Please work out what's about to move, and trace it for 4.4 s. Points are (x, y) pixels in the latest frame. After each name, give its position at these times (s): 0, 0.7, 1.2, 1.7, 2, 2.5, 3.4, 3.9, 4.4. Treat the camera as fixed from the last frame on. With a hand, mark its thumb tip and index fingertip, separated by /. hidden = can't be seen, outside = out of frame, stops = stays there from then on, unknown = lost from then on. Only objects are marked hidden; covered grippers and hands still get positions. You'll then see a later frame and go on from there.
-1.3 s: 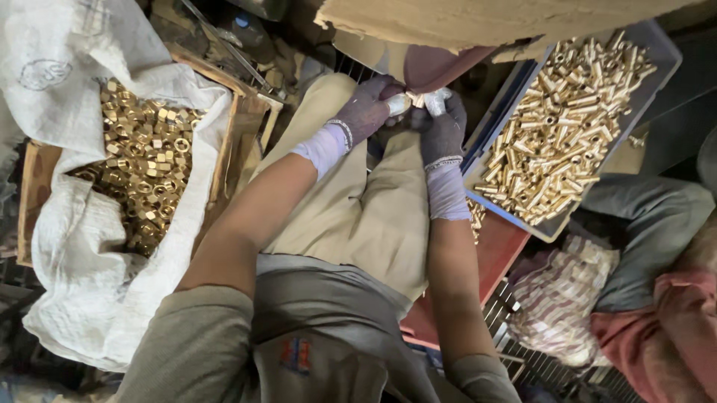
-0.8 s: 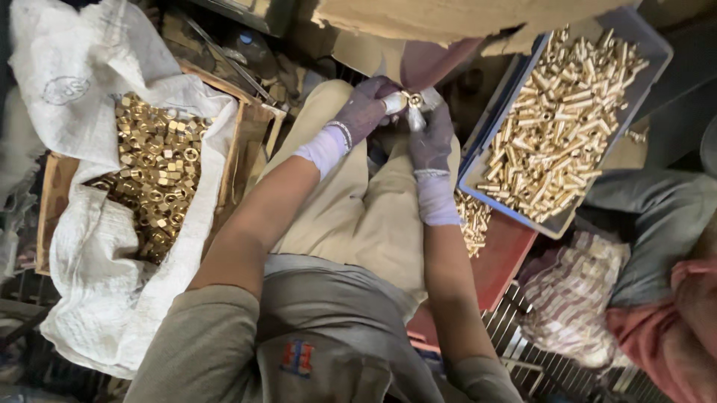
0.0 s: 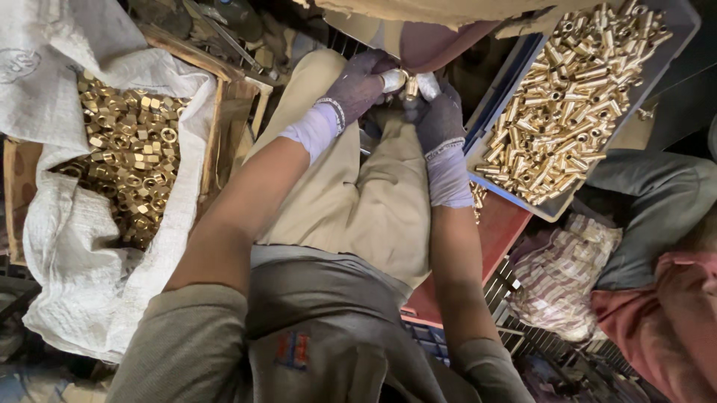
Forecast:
brass tube fitting: (411, 86) (444, 200) (425, 132) (410, 83) (404, 78) (403, 79) hidden hidden hidden
left hand: (398, 77)/(402, 67) (419, 201)/(440, 175) (412, 139)/(426, 99) (392, 87)/(385, 60) (395, 76)/(388, 59) (397, 74)/(393, 63) (332, 131)/(306, 116) (325, 131)/(313, 98) unknown
right hand: (426, 84)/(418, 81) (436, 207)/(477, 176) (423, 140)/(452, 119) (413, 89)/(428, 73) (424, 72)/(430, 56) (420, 89)/(412, 78) (488, 206)/(484, 227) (493, 131)/(502, 115) (468, 126)/(471, 122)

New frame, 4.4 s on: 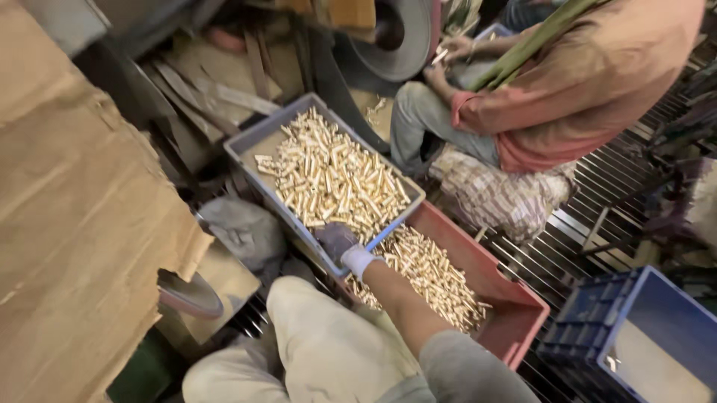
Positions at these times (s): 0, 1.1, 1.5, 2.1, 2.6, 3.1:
brass tube fitting: hidden (241, 369) (218, 320) (226, 299) (227, 296) (238, 295)
right hand: (321, 243)/(320, 238) (255, 369)/(246, 347) (223, 320)/(217, 304) (232, 298)/(225, 282) (234, 283)/(231, 281) (247, 282)/(244, 278)

